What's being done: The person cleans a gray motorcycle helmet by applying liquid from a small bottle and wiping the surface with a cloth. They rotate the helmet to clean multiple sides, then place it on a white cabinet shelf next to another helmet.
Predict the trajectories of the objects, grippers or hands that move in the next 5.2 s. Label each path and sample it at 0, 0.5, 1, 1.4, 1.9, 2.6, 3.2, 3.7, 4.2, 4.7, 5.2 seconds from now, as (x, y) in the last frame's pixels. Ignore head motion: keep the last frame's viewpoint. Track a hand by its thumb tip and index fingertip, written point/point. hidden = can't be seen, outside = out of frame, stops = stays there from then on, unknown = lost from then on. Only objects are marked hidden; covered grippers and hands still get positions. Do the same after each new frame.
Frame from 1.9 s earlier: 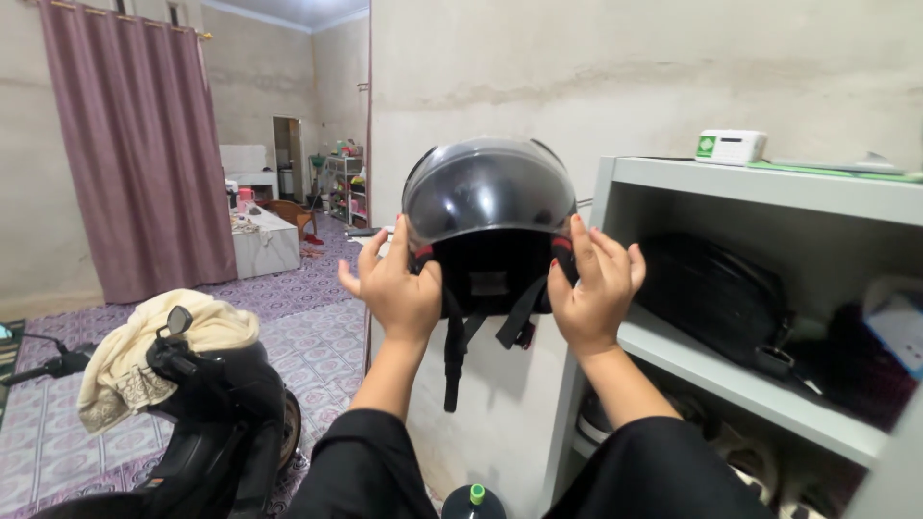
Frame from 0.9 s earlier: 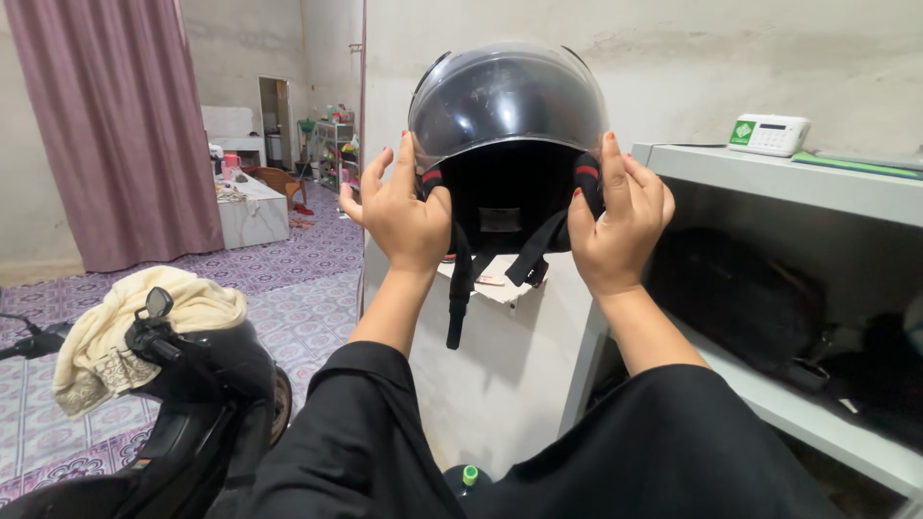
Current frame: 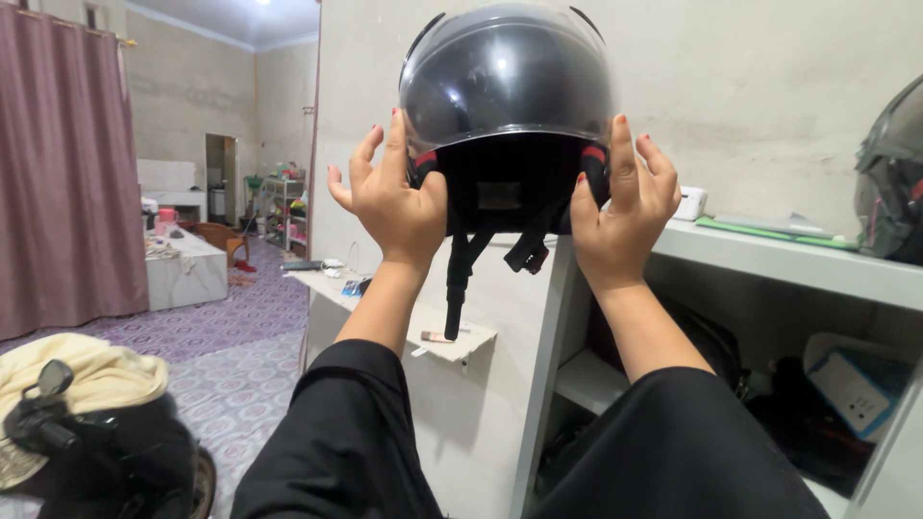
gray motorcycle helmet with clear visor: (506, 118) (543, 57) (596, 36) (591, 61) (600, 89) (613, 104) (594, 102) stops
left hand: (423, 175)/(400, 113) (472, 131)/(449, 67) (543, 101)/(527, 39) (555, 123)/(541, 68) (574, 147)/(558, 91) (602, 165)/(564, 105) (552, 206)/(582, 182) (586, 180)/(582, 160) (601, 183)/(603, 169) (594, 178)/(598, 170) (598, 188)/(603, 181)
right hand: (581, 183)/(616, 122) (632, 129)/(679, 63) (695, 110)/(750, 49) (690, 131)/(727, 69) (691, 159)/(733, 101) (671, 183)/(727, 114) (651, 191)/(664, 174) (624, 180)/(616, 168) (634, 192)/(639, 190) (641, 190)/(648, 184) (635, 199)/(643, 177)

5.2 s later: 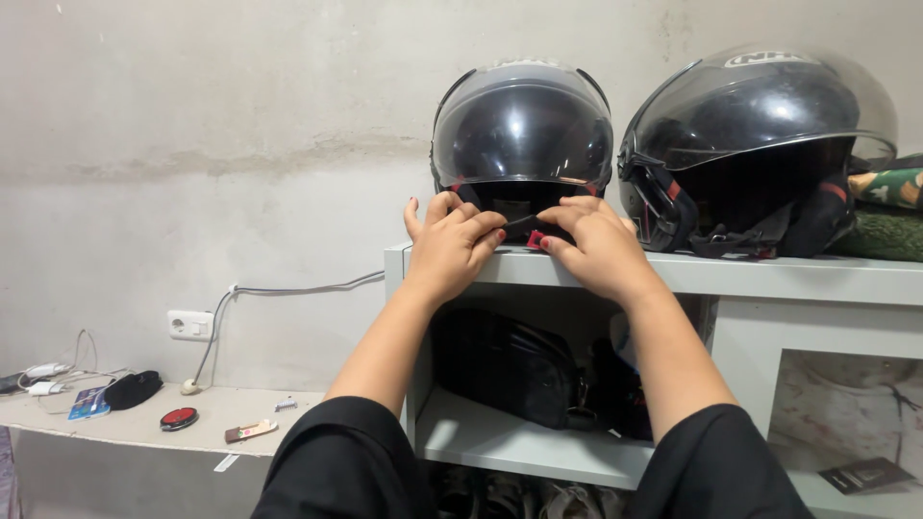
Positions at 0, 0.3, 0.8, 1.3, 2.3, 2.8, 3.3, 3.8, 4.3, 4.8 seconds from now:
left hand: (499, 235)/(502, 225) (487, 241)/(493, 236) (503, 240)/(512, 233) (517, 238)/(518, 234) (514, 248)/(466, 196) (522, 256)/(463, 203) (523, 264)/(472, 205) (521, 272)/(479, 217) (514, 336)/(482, 270) (556, 507)/(553, 447)
right hand: (544, 245)/(544, 217) (557, 240)/(552, 218) (552, 249)/(546, 224) (545, 248)/(540, 225) (542, 254)/(556, 228) (548, 252)/(563, 234) (555, 254)/(575, 249) (553, 255)/(589, 219) (579, 310)/(592, 275) (556, 492)/(563, 448)

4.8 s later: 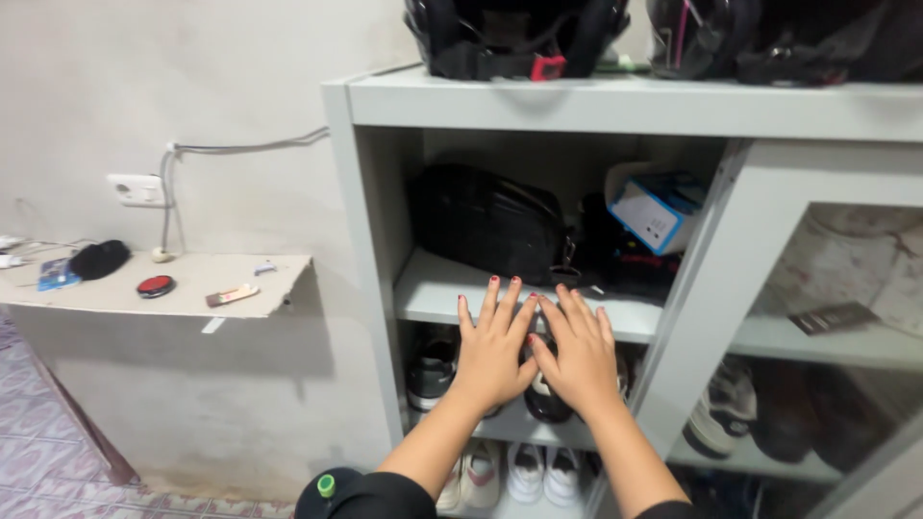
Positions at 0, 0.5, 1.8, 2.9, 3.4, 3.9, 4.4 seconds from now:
white-framed glass sliding cabinet door: (675, 324) (671, 346) (656, 346) (605, 347) (605, 347) (596, 343) (595, 339)
left hand: (534, 352)/(533, 297) (646, 349)/(642, 327) (644, 295)/(642, 288) (514, 287)/(514, 269) (548, 365)/(531, 342) (531, 355)/(524, 340) (530, 356)/(523, 341)
right hand: (535, 338)/(544, 297) (657, 370)/(680, 333) (647, 388)/(686, 329) (533, 373)/(549, 314) (544, 372)/(552, 316) stops

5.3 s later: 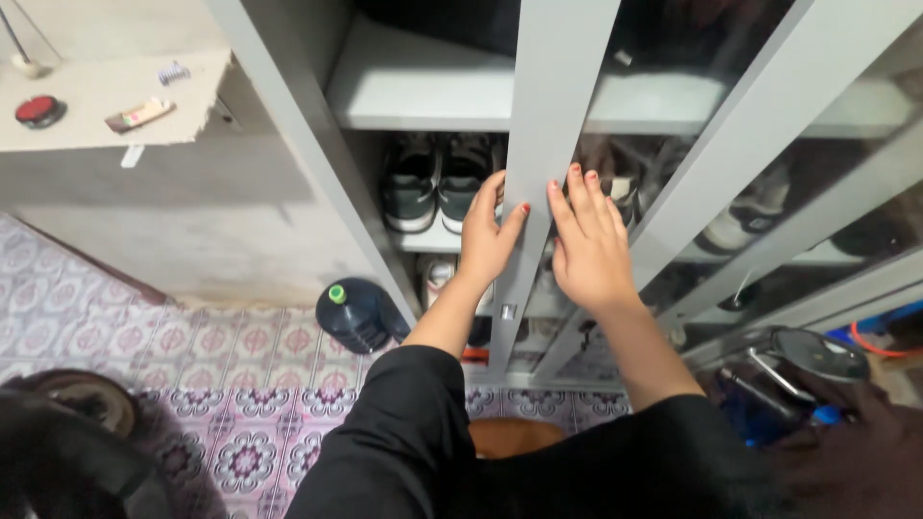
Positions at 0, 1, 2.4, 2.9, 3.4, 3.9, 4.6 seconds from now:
white-framed glass sliding cabinet door: (598, 166) (577, 198) (575, 206) (597, 189) (589, 206) stops
left hand: (526, 207)/(508, 170) (521, 235)/(514, 210) (514, 246)/(506, 214) (521, 255)/(512, 215) (506, 269)/(508, 229) (425, 280)/(386, 255) (416, 291)/(391, 250)
right hand: (564, 235)/(553, 182) (549, 263)/(545, 217) (543, 269)/(540, 219) (541, 267)/(546, 218) (528, 262)/(541, 214) (475, 296)/(467, 254) (497, 286)/(477, 254)

